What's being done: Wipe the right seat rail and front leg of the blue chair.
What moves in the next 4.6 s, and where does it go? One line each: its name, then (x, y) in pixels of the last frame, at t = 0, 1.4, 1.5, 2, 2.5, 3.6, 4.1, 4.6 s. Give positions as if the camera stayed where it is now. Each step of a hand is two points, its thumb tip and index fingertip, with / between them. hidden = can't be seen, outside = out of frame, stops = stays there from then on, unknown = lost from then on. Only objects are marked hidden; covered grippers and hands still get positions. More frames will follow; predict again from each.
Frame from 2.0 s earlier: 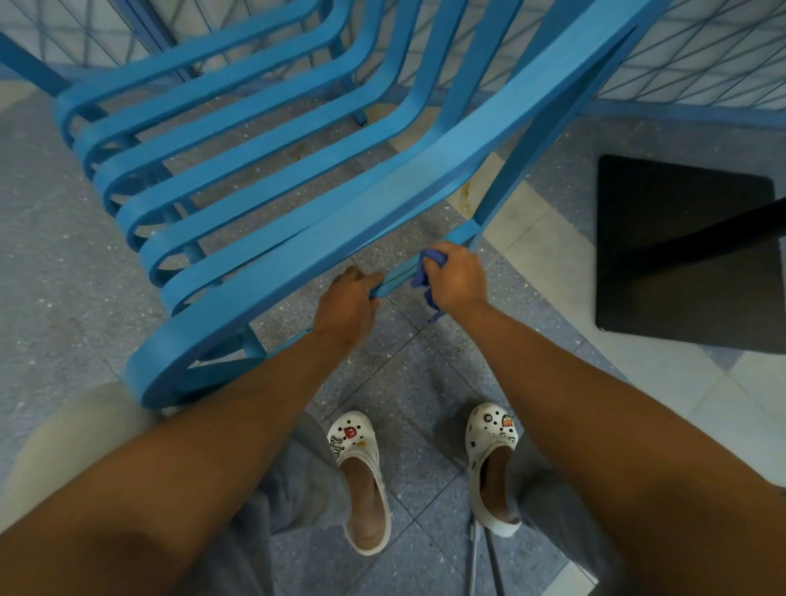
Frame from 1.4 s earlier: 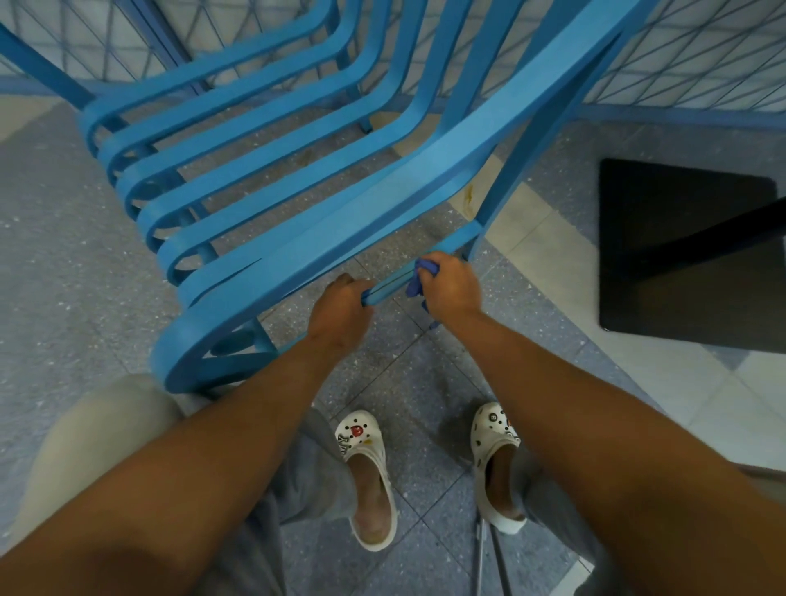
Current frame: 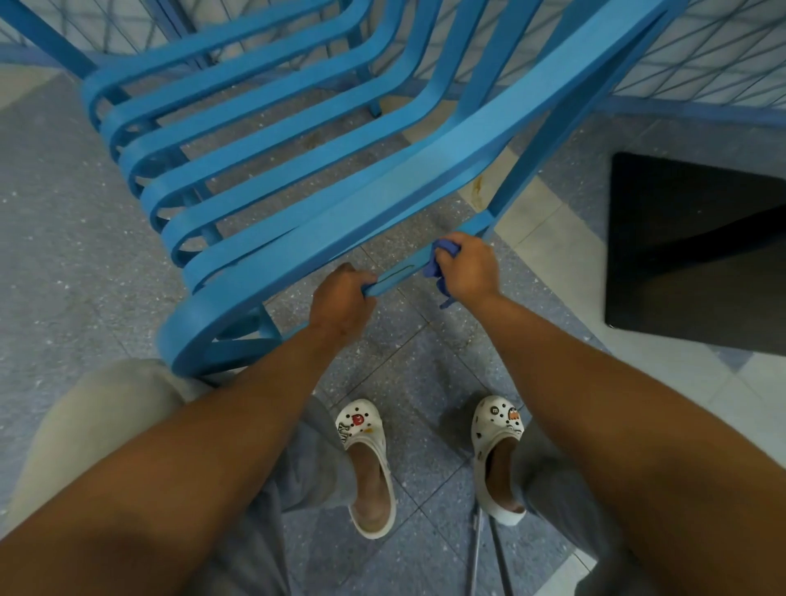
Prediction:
blue slatted armchair: (372, 133) (372, 133) (372, 131) (377, 130) (381, 139) (338, 150) (346, 146) (386, 130)
purple-blue cloth: (441, 262) (406, 282) (431, 266) (410, 280) (406, 305) (387, 288) (405, 279) (407, 284)
left hand: (371, 294)/(374, 278) (371, 297)/(372, 279) (372, 295)/(374, 276) (370, 296)/(372, 277) (383, 352)/(381, 311) (283, 287)/(302, 231) (298, 282)/(288, 217) (295, 279)/(291, 214)
right hand: (443, 251)/(434, 253) (406, 276)/(401, 283) (431, 256)/(425, 266) (413, 267)/(409, 268) (408, 286)/(404, 289) (393, 278)/(395, 274) (408, 268)/(411, 270) (415, 270)/(420, 269)

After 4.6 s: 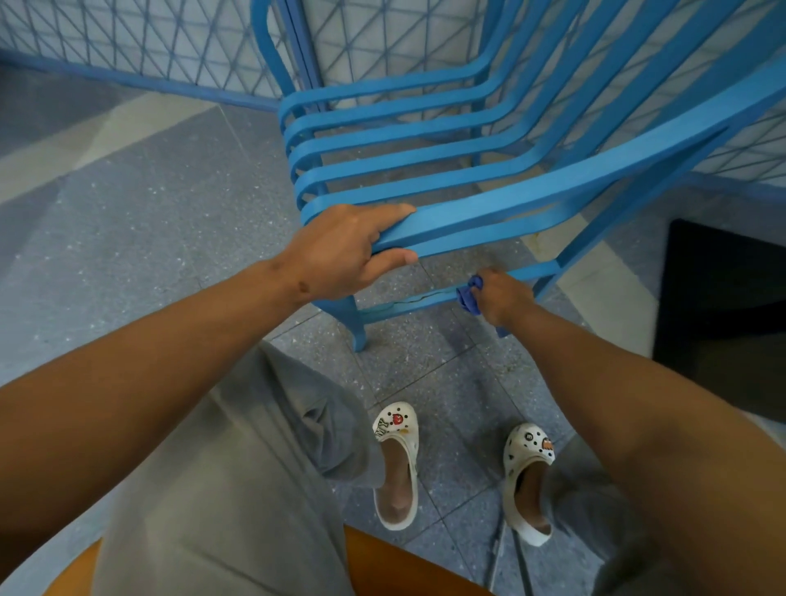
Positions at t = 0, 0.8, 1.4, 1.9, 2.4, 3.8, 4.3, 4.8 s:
blue slatted armchair: (497, 160) (519, 160) (514, 166) (512, 167) (509, 168) stops
purple-blue cloth: (470, 295) (500, 304) (476, 301) (450, 301) (446, 302) (434, 306) (440, 319) (424, 333)
left hand: (417, 249)/(417, 209) (446, 218)/(429, 202) (440, 221)/(432, 189) (441, 220)/(432, 191) (440, 220)/(432, 189) (439, 222)/(431, 187) (442, 235)/(437, 210) (408, 316)/(416, 319)
right hand: (479, 283)/(483, 284) (504, 286)/(508, 287) (477, 279)/(483, 284) (450, 282)/(459, 290) (445, 284)/(455, 292) (435, 284)/(445, 293) (441, 291)/(451, 299) (423, 313)/(422, 304)

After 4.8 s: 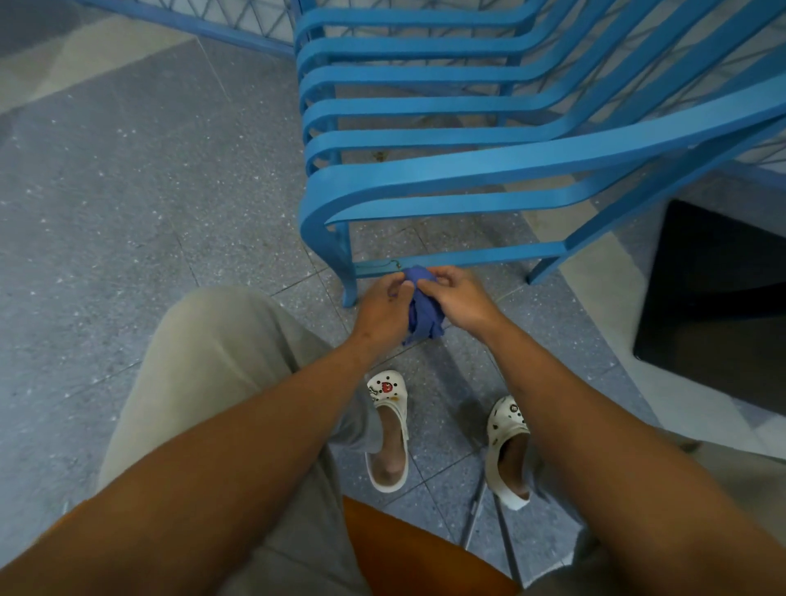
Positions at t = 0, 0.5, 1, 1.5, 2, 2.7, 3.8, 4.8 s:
purple-blue cloth: (422, 304) (418, 290) (412, 270) (393, 271) (402, 266) (393, 260) (382, 261) (380, 257)
left hand: (408, 286)/(415, 289) (406, 279)/(412, 277) (379, 297)/(364, 275) (332, 234)/(319, 224) stops
right hand: (422, 283)/(420, 274) (409, 279)/(417, 273) (407, 274)/(410, 259) (390, 277)/(392, 263) (398, 263)/(398, 264) (390, 265)/(392, 249) (380, 261)/(379, 259) (379, 255)/(376, 254)

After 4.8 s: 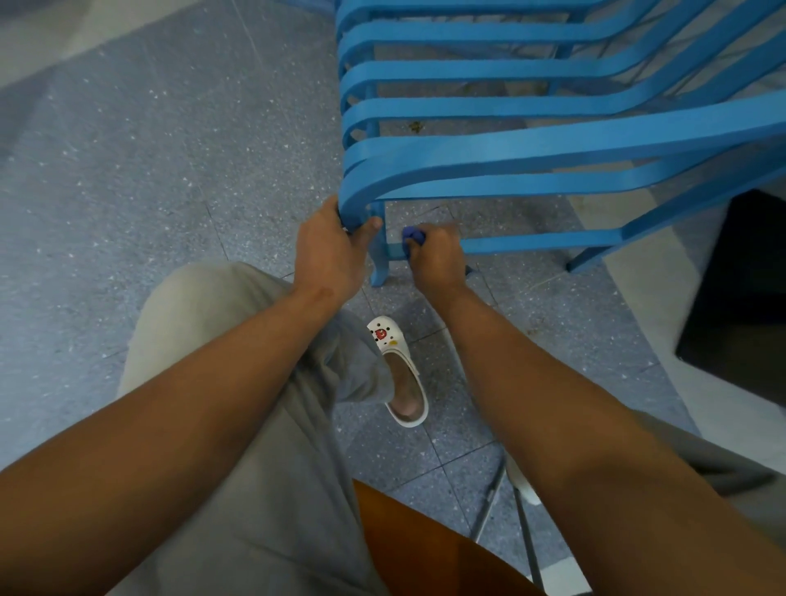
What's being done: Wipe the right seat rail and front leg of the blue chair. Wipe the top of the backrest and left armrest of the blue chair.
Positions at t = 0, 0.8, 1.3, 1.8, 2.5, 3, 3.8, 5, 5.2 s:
blue slatted armchair: (583, 102) (591, 102) (591, 107) (597, 103) (592, 93) (611, 86) (589, 118) (581, 132) (576, 137)
purple-blue cloth: (414, 238) (443, 248) (558, 254) (663, 239) outside outside (764, 271) hidden hidden
left hand: (373, 215)/(356, 201) (372, 213)/(356, 202) (381, 204)/(375, 224) (510, 255)/(487, 254) (715, 132)/(679, 99) (727, 108)/(625, 136) (503, 136)/(455, 167) outside outside
right hand: (413, 237)/(410, 236) (440, 246)/(437, 244) (557, 248)/(554, 248) (680, 221)/(679, 220) outside outside (779, 233)/(767, 231) unknown

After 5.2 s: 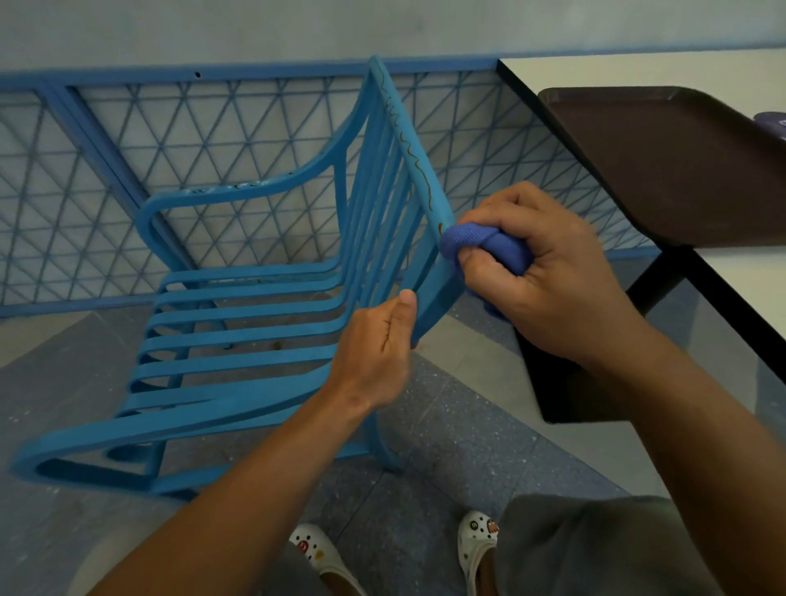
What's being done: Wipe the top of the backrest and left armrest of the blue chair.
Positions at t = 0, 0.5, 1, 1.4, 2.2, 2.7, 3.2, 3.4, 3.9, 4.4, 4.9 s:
blue slatted armchair: (329, 334) (323, 344) (323, 342) (320, 339) (313, 340) (318, 342) (319, 340) (319, 337) (315, 337) (312, 335) (307, 337)
purple-blue cloth: (486, 251) (476, 242) (456, 220) (461, 215) (463, 215) (459, 207) (454, 192) (464, 212) (455, 191) (438, 179) (438, 179)
left hand: (407, 288)/(400, 343) (400, 296)/(400, 345) (402, 295)/(396, 344) (398, 303)/(390, 347) stops
right hand: (465, 252)/(449, 239) (448, 239)/(436, 240) (422, 217)/(426, 235) (427, 203)/(428, 221) (431, 204)/(430, 223) (429, 192)/(424, 209) (422, 177)/(417, 184) (430, 197)/(421, 208) (420, 178)/(416, 187) (404, 177)/(418, 197) (401, 178)/(423, 200)

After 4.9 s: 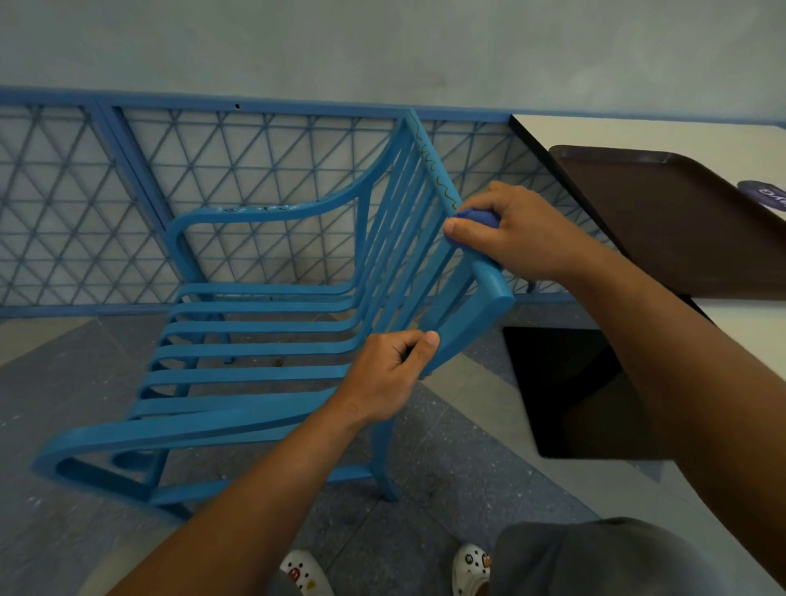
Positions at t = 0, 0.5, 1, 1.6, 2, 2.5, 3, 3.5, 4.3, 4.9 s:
blue slatted armchair: (343, 356) (340, 357) (342, 358) (339, 363) (303, 372) (262, 391) (246, 378) (248, 376) (250, 389) (240, 405)
purple-blue cloth: (474, 224) (482, 241) (473, 230) (460, 219) (409, 275) (379, 315) (366, 312) (393, 251) (381, 262) (382, 289)
left hand: (436, 330)/(414, 370) (435, 329)/(424, 362) (433, 334)/(424, 358) (417, 343)/(399, 374) (339, 372)/(320, 409) (296, 365)/(311, 372) (362, 353)/(373, 312) (355, 353)/(350, 283) (367, 314)/(361, 292) (349, 269)/(373, 226)
right hand: (443, 221)/(457, 240) (473, 232)/(469, 250) (459, 226)/(460, 246) (447, 211)/(438, 222) (392, 264)/(379, 273) (372, 311)/(359, 278) (370, 310)/(346, 290) (396, 250)/(375, 232) (369, 255)/(361, 246) (366, 258)/(370, 217)

